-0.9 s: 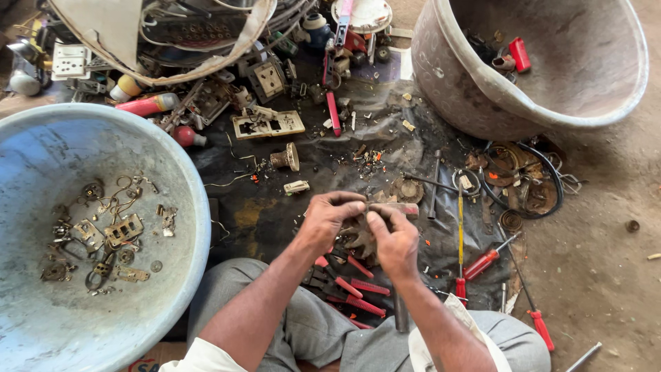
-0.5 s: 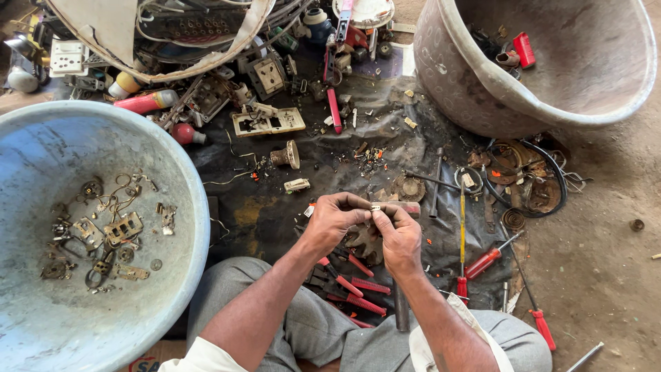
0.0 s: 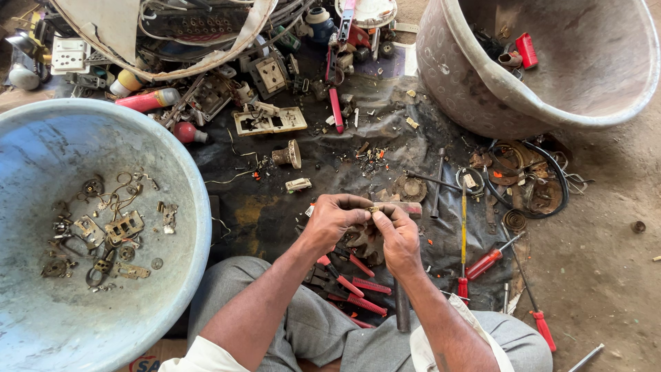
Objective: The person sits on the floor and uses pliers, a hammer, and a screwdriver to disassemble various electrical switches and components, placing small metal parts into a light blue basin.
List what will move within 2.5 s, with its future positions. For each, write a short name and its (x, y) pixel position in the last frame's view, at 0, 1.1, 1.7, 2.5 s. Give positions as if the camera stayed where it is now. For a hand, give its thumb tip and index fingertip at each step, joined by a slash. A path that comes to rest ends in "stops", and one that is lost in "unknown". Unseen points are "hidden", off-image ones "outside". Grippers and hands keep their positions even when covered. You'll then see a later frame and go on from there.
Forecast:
small brass switch part: (374, 210) (425, 179) (424, 181) hidden
left hand: (368, 214)/(371, 205) (353, 194)/(353, 182) (348, 190)/(347, 184) (306, 165)/(301, 161)
right hand: (378, 214)/(371, 209) (426, 181)/(426, 178) (425, 178)/(426, 178) (418, 230)/(417, 224)

